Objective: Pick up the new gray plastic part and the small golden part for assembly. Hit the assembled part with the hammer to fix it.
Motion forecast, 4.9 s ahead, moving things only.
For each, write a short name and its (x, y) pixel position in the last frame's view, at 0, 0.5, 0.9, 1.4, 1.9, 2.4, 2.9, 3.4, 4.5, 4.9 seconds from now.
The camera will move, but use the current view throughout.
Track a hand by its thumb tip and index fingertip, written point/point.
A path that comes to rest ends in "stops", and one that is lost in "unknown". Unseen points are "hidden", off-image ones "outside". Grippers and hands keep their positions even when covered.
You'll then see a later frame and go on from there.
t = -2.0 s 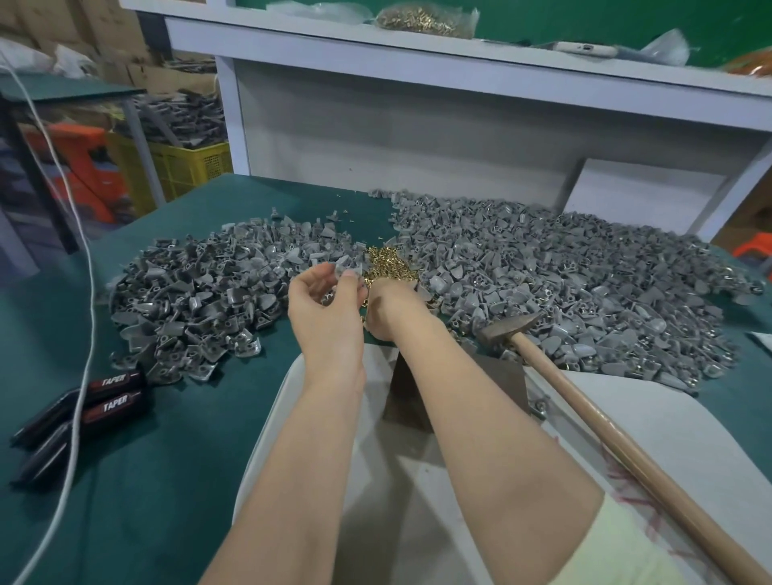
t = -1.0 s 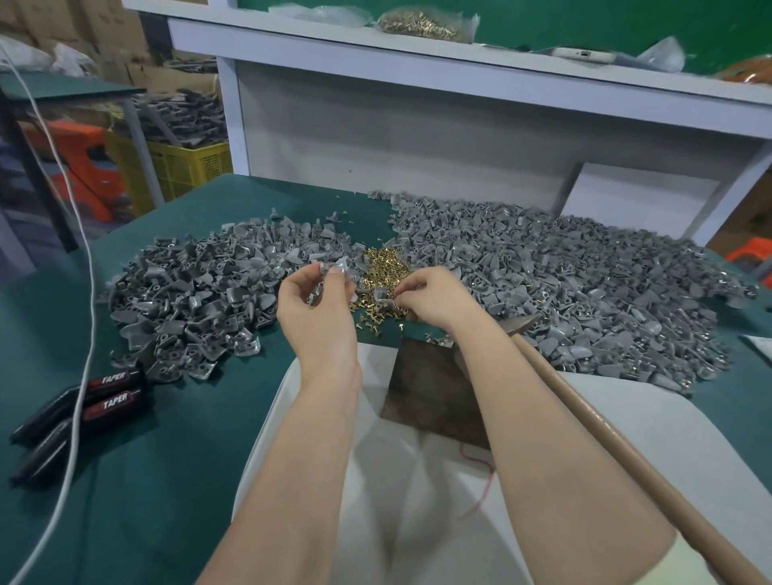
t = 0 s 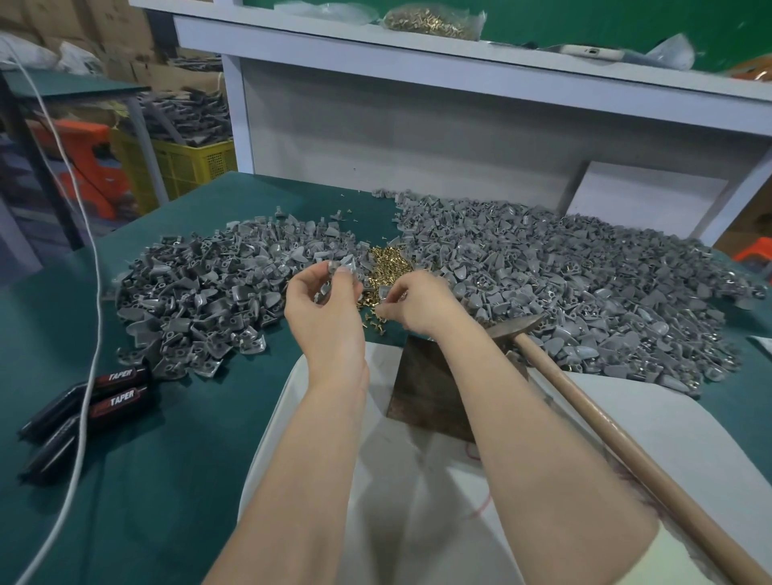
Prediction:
wooden-handled hammer: (613, 434) (613, 434) (613, 434) (613, 434) (613, 434) (613, 434) (613, 434) (613, 434) (657, 417) (682, 394)
small gray plastic part: (338, 267) (342, 267) (401, 278) (465, 346) (463, 348) (465, 347) (465, 347) (467, 350) (473, 352) (454, 345)
small golden rivet: hidden hidden (434, 279) (472, 345) (470, 344) (470, 344) (472, 345) hidden hidden hidden
left hand: (343, 269)/(333, 263) (346, 269)/(335, 263) (409, 278)/(400, 273) (466, 347)/(464, 347) (462, 347)/(463, 346) (467, 346)/(465, 346) (464, 344)/(463, 344) (463, 344)/(464, 342) (469, 345)/(467, 348) (447, 342)/(437, 349)
right hand: (373, 307)/(384, 310) (388, 323)/(389, 313) (438, 285)/(427, 280) (472, 345)/(471, 344) (468, 344)/(471, 347) (471, 343)/(473, 349) (474, 341)/(475, 348) (477, 337)/(476, 344) (553, 349)/(568, 353) (557, 311)/(550, 258)

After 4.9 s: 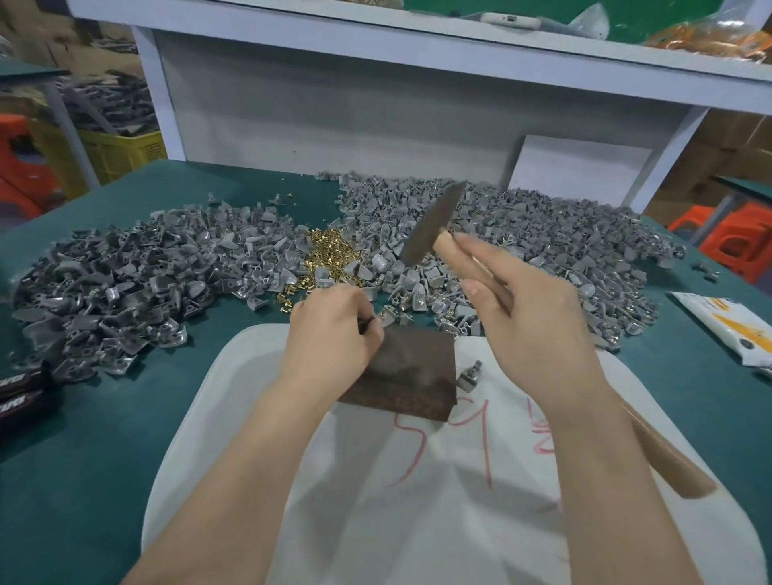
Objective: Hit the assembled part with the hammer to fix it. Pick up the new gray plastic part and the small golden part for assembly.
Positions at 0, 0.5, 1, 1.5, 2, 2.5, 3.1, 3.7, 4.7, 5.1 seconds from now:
wooden-handled hammer: (549, 338) (545, 341) (571, 372) (569, 371) (567, 390) (561, 375) (561, 399) (546, 393) stops
left hand: (375, 317)/(366, 325) (378, 319)/(371, 323) (389, 323)/(382, 321) (383, 319)/(377, 328) (382, 318)/(375, 330) (379, 317)/(377, 328) (383, 308)/(382, 317) (380, 312)/(377, 313) (253, 237)/(243, 208) (260, 256)/(253, 231)
right hand: (469, 275)/(459, 223) (464, 281)/(454, 230) (463, 307)/(438, 263) (451, 299)/(427, 249) (443, 314)/(414, 267) (453, 308)/(433, 267) (443, 298)/(441, 284) (391, 307)/(389, 309) unknown

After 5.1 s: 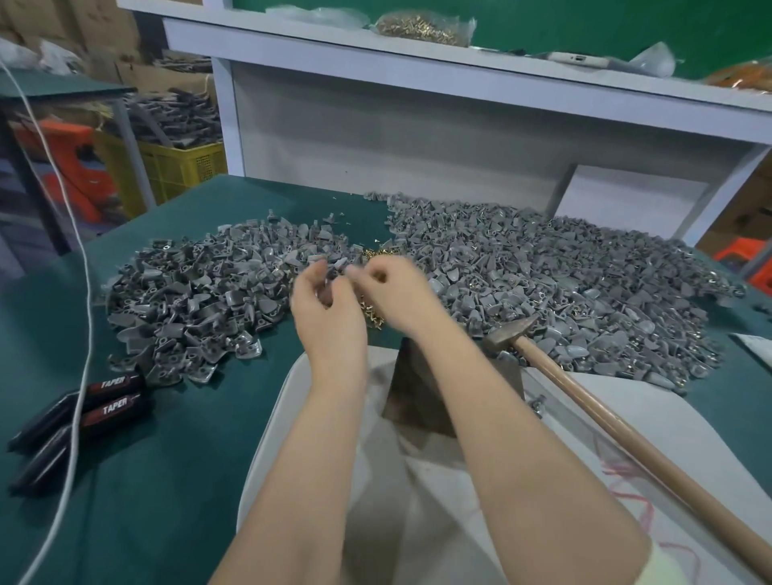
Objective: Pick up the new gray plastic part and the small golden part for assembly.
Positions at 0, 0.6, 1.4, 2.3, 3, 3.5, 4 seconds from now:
small gray plastic part: (330, 271) (378, 280) (440, 296) (465, 341) (460, 345) (454, 351) (452, 349)
small golden rivet: hidden hidden (479, 293) (469, 335) (466, 340) (458, 347) hidden
left hand: (339, 279)/(334, 255) (382, 282)/(392, 283) (435, 308)/(448, 293) (464, 339)/(472, 338) (463, 348)/(458, 335) (458, 353)/(457, 356) (457, 350)/(454, 354)
right hand: (347, 265)/(358, 296) (417, 282)/(412, 290) (479, 295)/(477, 291) (474, 336)/(469, 311) (466, 338)/(467, 342) (462, 342)/(460, 347) (462, 337)/(458, 338)

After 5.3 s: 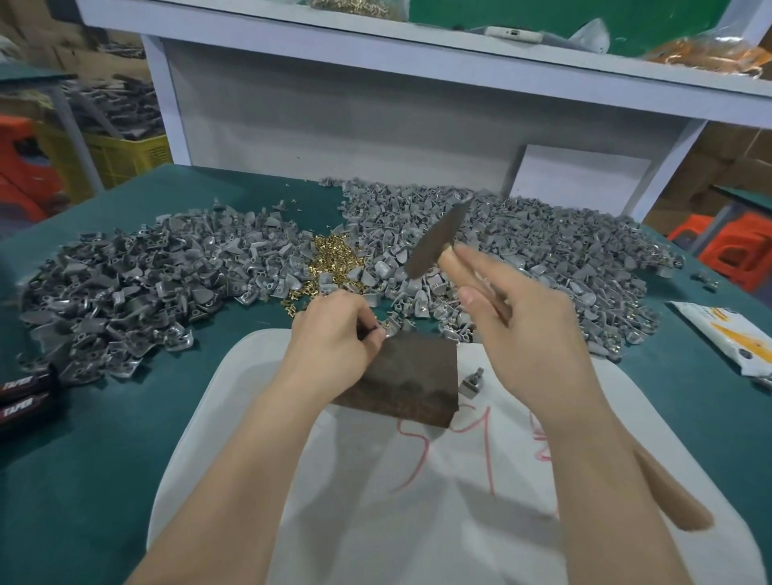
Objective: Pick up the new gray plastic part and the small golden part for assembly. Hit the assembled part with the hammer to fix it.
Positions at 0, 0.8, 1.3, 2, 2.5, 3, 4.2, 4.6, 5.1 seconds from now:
wooden-handled hammer: (549, 356) (554, 383) (529, 399) (513, 404) (514, 402) (551, 413) (569, 432) stops
small gray plastic part: hidden hidden hidden hidden hidden hidden (212, 276) (308, 261) (253, 262)
left hand: (384, 328)/(378, 336) (382, 326)/(377, 335) (389, 324)/(386, 331) (396, 334)/(394, 334) (393, 324)/(391, 327) (387, 312)/(390, 317) (225, 277)/(211, 260) (306, 262)/(311, 257) (252, 261)/(250, 258)
right hand: (465, 286)/(457, 239) (437, 297)/(415, 265) (454, 316)/(423, 307) (411, 322)/(398, 306) (429, 319)/(411, 316) (461, 307)/(464, 297) (268, 268)/(283, 278) (313, 272)/(311, 246) (323, 312)/(323, 302)

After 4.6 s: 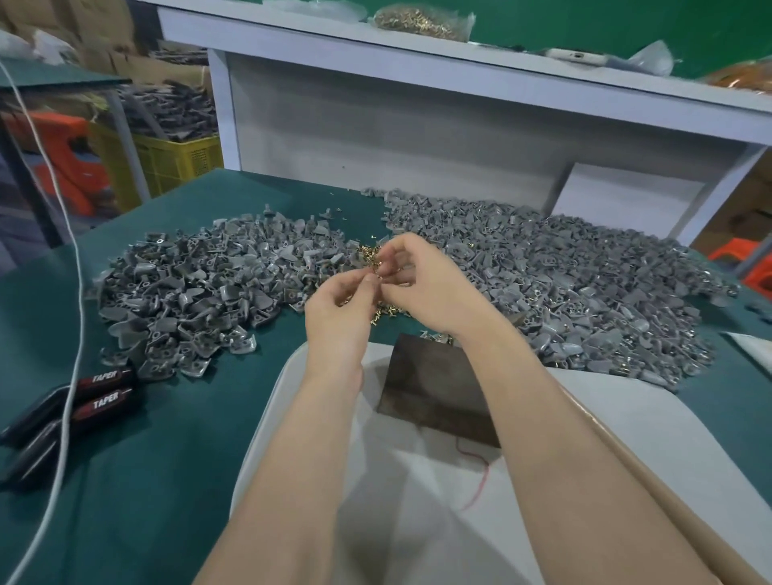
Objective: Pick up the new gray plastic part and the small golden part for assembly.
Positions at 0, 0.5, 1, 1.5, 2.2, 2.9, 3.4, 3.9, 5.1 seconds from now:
small gray plastic part: (373, 275) (321, 273) (443, 300) (461, 335) (464, 327) (453, 346) stops
small golden rivet: hidden hidden (457, 285) (470, 325) (473, 322) hidden hidden hidden hidden
left hand: (370, 276)/(377, 271) (320, 272)/(318, 269) (437, 301)/(445, 298) (464, 341)/(461, 327) (465, 329)/(461, 320) (449, 343)/(455, 345) stops
right hand: (377, 285)/(376, 260) (373, 323)/(372, 312) (455, 287)/(456, 281) (473, 332)/(471, 317) (475, 322)/(477, 324) (458, 344)/(456, 344) (460, 338)/(459, 342) (463, 339)/(460, 346) (458, 337)/(453, 338)

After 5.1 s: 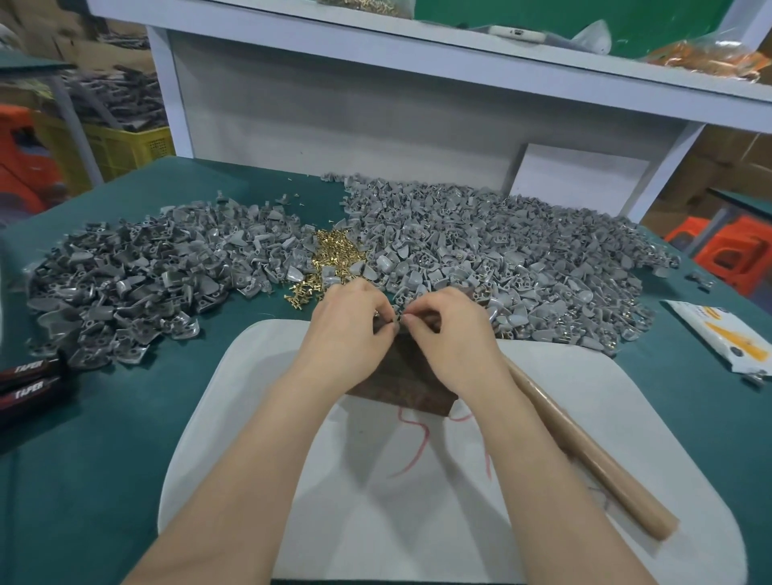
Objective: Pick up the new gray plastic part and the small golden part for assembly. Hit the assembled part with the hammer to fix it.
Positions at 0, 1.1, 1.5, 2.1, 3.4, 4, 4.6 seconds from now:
wooden-handled hammer: (562, 422) (562, 422) (562, 422) (562, 422) (554, 391) (542, 362) (512, 382)
left hand: (397, 318)/(396, 325) (398, 319)/(398, 323) (394, 317)/(397, 321) (393, 317)/(396, 321) (388, 319)/(387, 323) (384, 318)/(378, 323) (399, 330)/(394, 332)
right hand: (402, 312)/(398, 313) (420, 306)/(406, 302) (405, 317)/(395, 312) (405, 314)/(402, 315) (468, 327)/(481, 326) (452, 293)/(435, 246) (404, 316)/(404, 312)

